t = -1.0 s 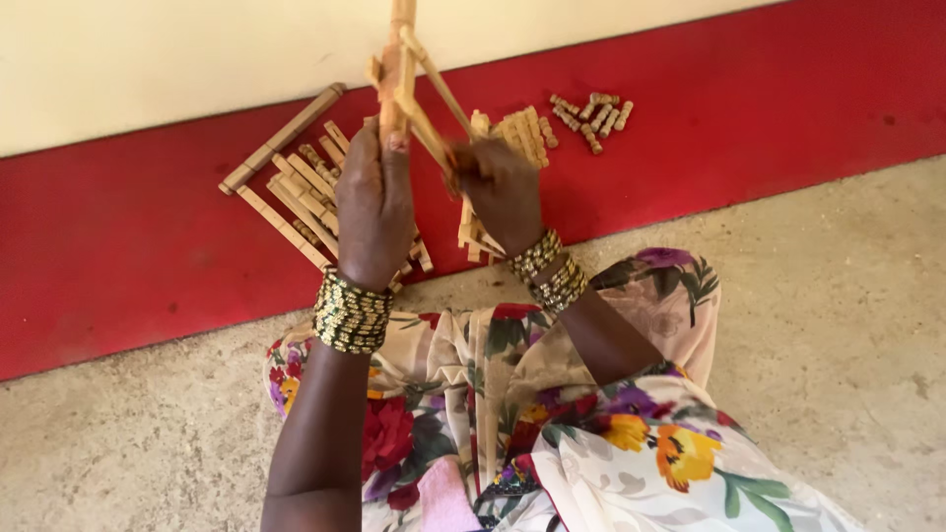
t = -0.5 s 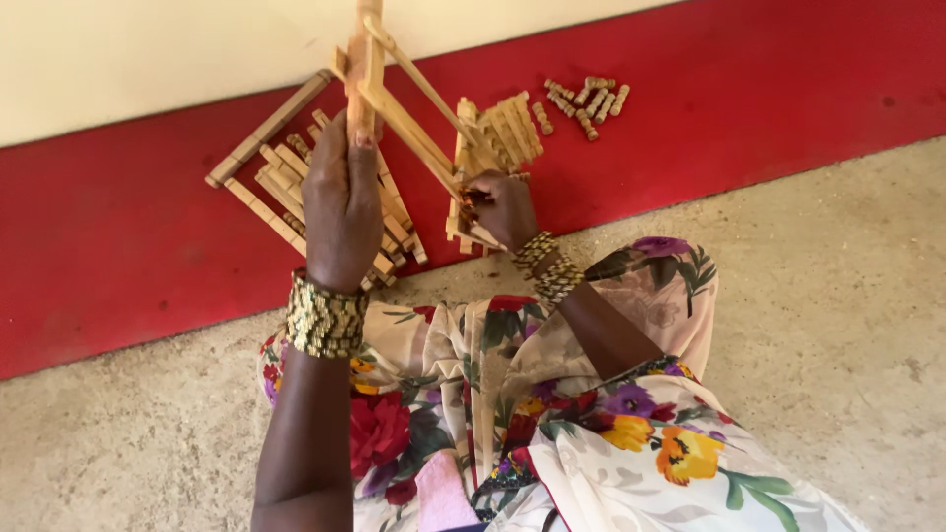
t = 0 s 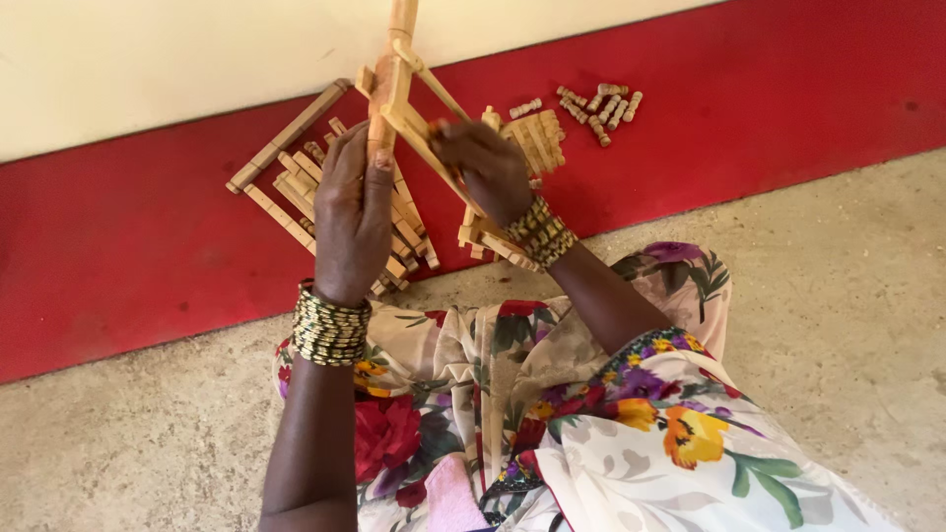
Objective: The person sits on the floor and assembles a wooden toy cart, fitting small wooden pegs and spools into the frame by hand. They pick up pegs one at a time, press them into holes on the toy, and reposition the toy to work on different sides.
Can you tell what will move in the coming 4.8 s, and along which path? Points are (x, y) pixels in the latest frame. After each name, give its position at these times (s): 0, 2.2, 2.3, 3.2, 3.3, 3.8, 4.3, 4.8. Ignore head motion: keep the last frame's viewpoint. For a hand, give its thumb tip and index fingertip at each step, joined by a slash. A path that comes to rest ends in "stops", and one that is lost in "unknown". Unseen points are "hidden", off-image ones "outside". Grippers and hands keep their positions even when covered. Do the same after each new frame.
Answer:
wooden toy cart frame: (436, 148) (491, 142) (487, 139) (448, 137) (449, 136) (443, 138) (431, 134) (443, 143)
orange and black rag: (440, 133) (439, 20) (462, 28) (499, 178) (501, 194) (443, 134) (417, 144) (438, 108)
left hand: (380, 154)/(384, 132) (464, 153)/(455, 117) (455, 142)/(453, 112) (388, 126)/(419, 140) (397, 123)/(423, 136) (422, 142)/(431, 138) (408, 148)/(414, 141) (393, 145)/(415, 129)
right hand: (443, 141)/(441, 145) (461, 9)/(448, 24) (482, 12)/(457, 11) (522, 159)/(492, 164) (528, 166)/(497, 169) (463, 132)/(459, 107) (435, 197)/(431, 160) (461, 113)/(462, 106)

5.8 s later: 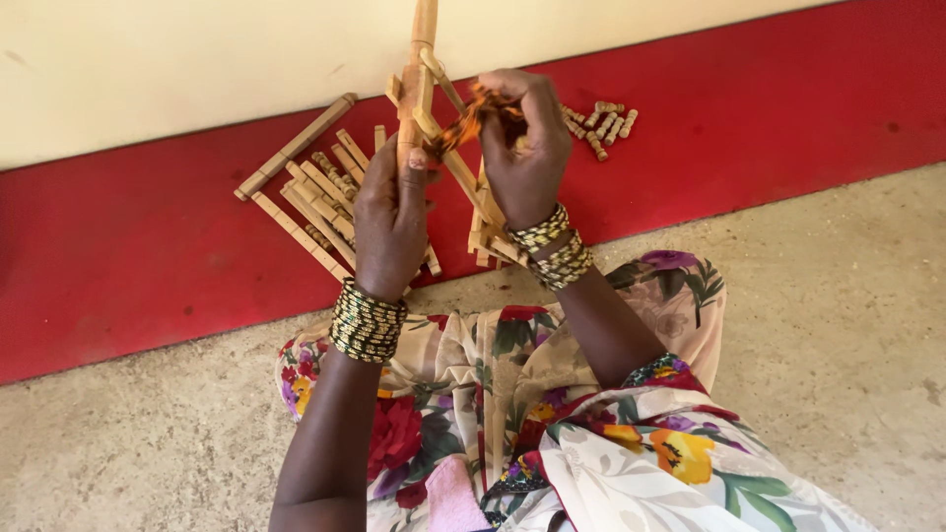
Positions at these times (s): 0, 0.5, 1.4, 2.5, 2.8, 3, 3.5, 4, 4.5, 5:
orange and black rag: (476, 115) (438, 156) (467, 198) (453, 115) (486, 170) (450, 124) (491, 183) (476, 162) (456, 176) (442, 169)
left hand: (414, 154)/(421, 139) (413, 152)/(421, 130) (398, 150)/(411, 143) (414, 162)/(415, 144) (405, 166)/(416, 154) (415, 164)/(420, 142) (396, 180)/(402, 153) (425, 172)/(416, 162) (423, 174)/(418, 161) (423, 176)/(420, 148)
right hand: (484, 98)/(482, 91) (447, 156)/(449, 132) (469, 190)/(464, 185) (462, 111)/(461, 93) (488, 157)/(494, 151) (455, 140)/(460, 136) (489, 178)/(490, 174) (488, 166)/(488, 155) (458, 153)/(457, 157) (448, 158)/(452, 158)

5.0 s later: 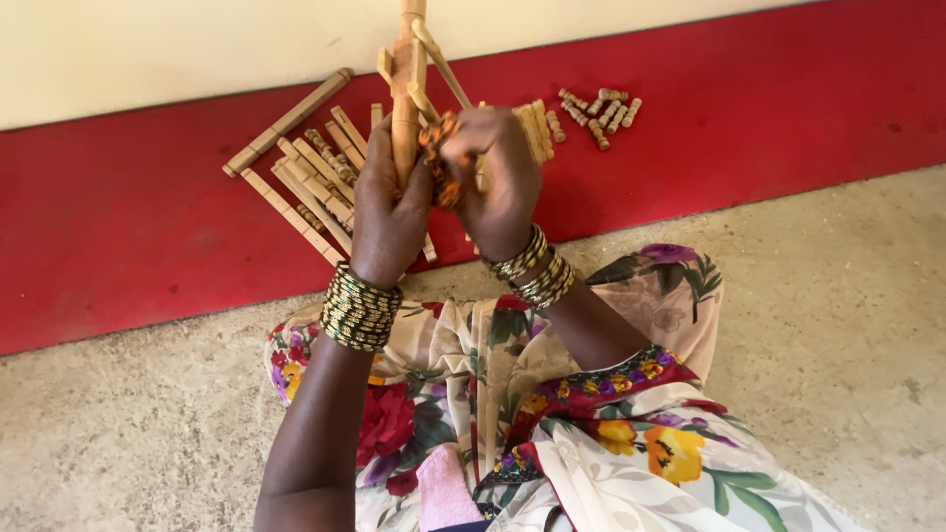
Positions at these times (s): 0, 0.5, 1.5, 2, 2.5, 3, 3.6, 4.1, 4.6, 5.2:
wooden toy cart frame: (443, 130) (423, 131) (435, 136) (429, 144) (437, 145) (443, 149) (442, 144) (436, 150) (433, 151) (415, 151)
orange and black rag: (439, 152) (420, 168) (437, 143) (473, 202) (473, 102) (459, 115) (493, 142) (443, 139) (492, 179) (492, 170)
left hand: (420, 159)/(417, 129) (396, 152)/(391, 134) (397, 152)/(404, 122) (372, 151)/(380, 129) (387, 146)/(393, 146) (403, 159)/(399, 129) (389, 155)/(401, 142) (391, 166)/(389, 135) (375, 162)/(389, 155) (343, 162)/(353, 149)
right hand: (446, 141)/(450, 141) (430, 204)/(452, 139) (451, 151)/(443, 119) (473, 201)/(473, 196) (486, 83)/(478, 85) (468, 114)/(451, 107) (496, 126)/(498, 111) (447, 145)/(445, 144) (499, 166)/(494, 161) (483, 173)/(481, 169)

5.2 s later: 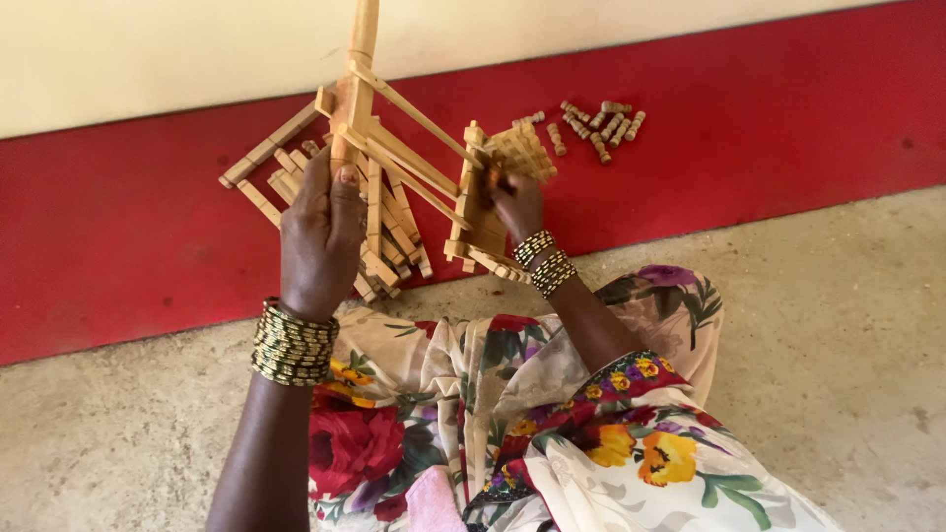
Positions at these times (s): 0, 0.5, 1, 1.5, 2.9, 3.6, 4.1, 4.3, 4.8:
wooden toy cart frame: (414, 163) (420, 167) (425, 166) (435, 167) (438, 164) (438, 158) (441, 164) (433, 163) (441, 163)
orange and black rag: (495, 177) (514, 193) (511, 223) (506, 189) (489, 183) (496, 214) (499, 183) (501, 187) (479, 173)
left hand: (340, 174)/(352, 160) (354, 174)/(363, 160) (364, 174)/(370, 171) (371, 176)/(375, 153) (378, 169)/(380, 145) (383, 164)/(380, 140) (385, 172)/(385, 148) (376, 170)/(374, 143) (391, 173)/(383, 144)
right hand: (486, 180)/(484, 176) (504, 200)/(499, 176) (497, 212)/(499, 214) (501, 175)/(499, 167) (498, 177)/(492, 164) (489, 193)/(490, 186) (501, 178)/(497, 149) (497, 189)/(496, 163) (496, 160)/(492, 152)

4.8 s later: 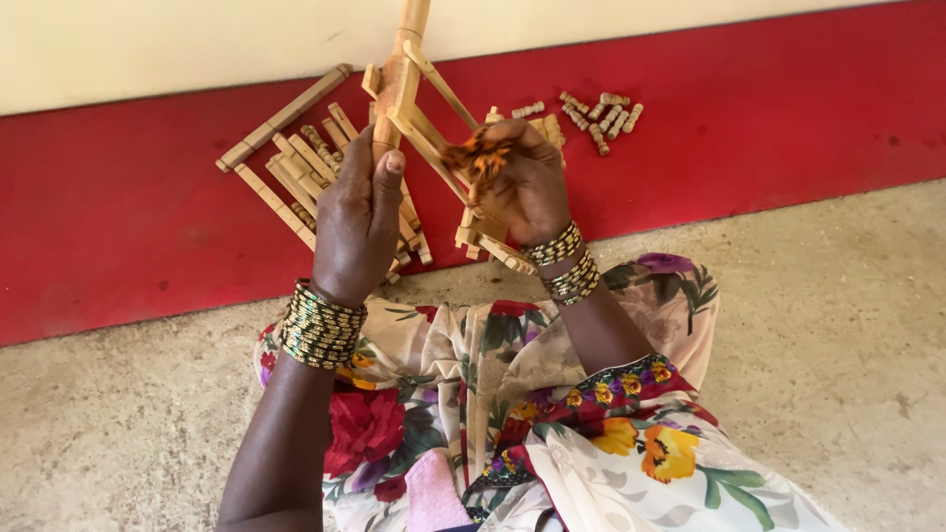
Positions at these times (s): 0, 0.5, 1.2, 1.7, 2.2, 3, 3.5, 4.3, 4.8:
wooden toy cart frame: (440, 151) (445, 142) (413, 146) (461, 135) (439, 145) (462, 139) (435, 144) (453, 141) (459, 139)
orange and black rag: (477, 163) (441, 187) (404, 183) (431, 166) (428, 180) (443, 175) (457, 188) (489, 177) (458, 162)
left hand: (391, 159)/(383, 131) (421, 171)/(401, 138) (373, 165)/(363, 135) (427, 175)/(418, 131) (412, 175)/(410, 153) (441, 175)/(432, 142) (406, 167)/(404, 153) (461, 188)/(432, 152) (456, 184)/(431, 147)
right hand: (495, 150)/(491, 141) (449, 165)/(445, 158) (427, 250)/(412, 245) (432, 156)/(446, 142) (433, 176)/(431, 168) (457, 158)/(445, 140) (468, 170)/(448, 161) (491, 170)/(493, 147) (498, 177)/(485, 152)

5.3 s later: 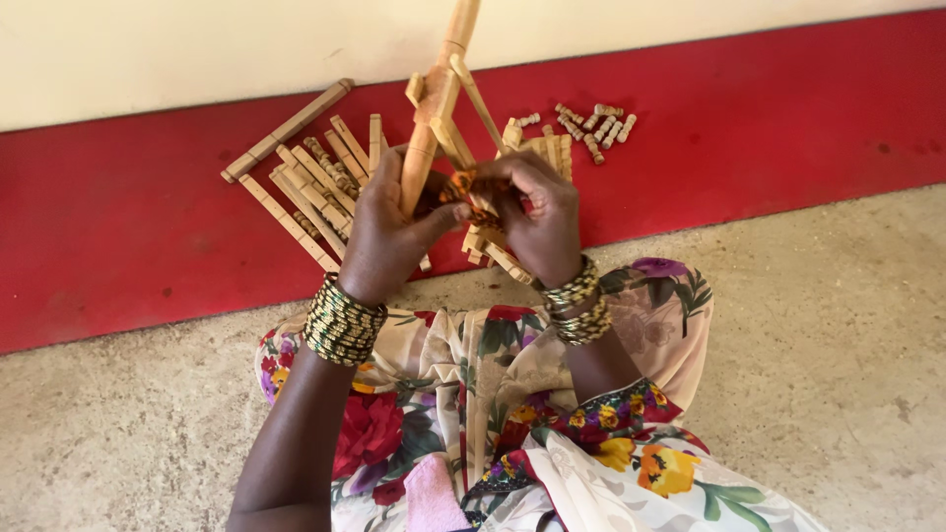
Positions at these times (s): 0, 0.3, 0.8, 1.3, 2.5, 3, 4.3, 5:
wooden toy cart frame: (467, 155) (441, 156) (458, 151) (471, 154) (486, 147) (476, 152) (449, 155) (463, 165)
orange and black rag: (467, 194) (489, 232) (454, 174) (457, 185) (486, 152) (488, 196) (470, 196) (473, 100)
left hand: (461, 207)/(435, 174) (434, 192)/(410, 165) (453, 191)/(435, 156) (448, 190)/(431, 150) (442, 164)/(455, 149) (434, 164)/(447, 151) (409, 167)/(395, 138) (429, 177)/(417, 156)
right hand: (486, 175)/(476, 172) (526, 240)/(524, 221) (471, 180)/(469, 169) (471, 186)/(469, 177) (476, 162)/(494, 124) (482, 195)/(490, 167) (464, 201)/(463, 183) (468, 117)/(475, 78)

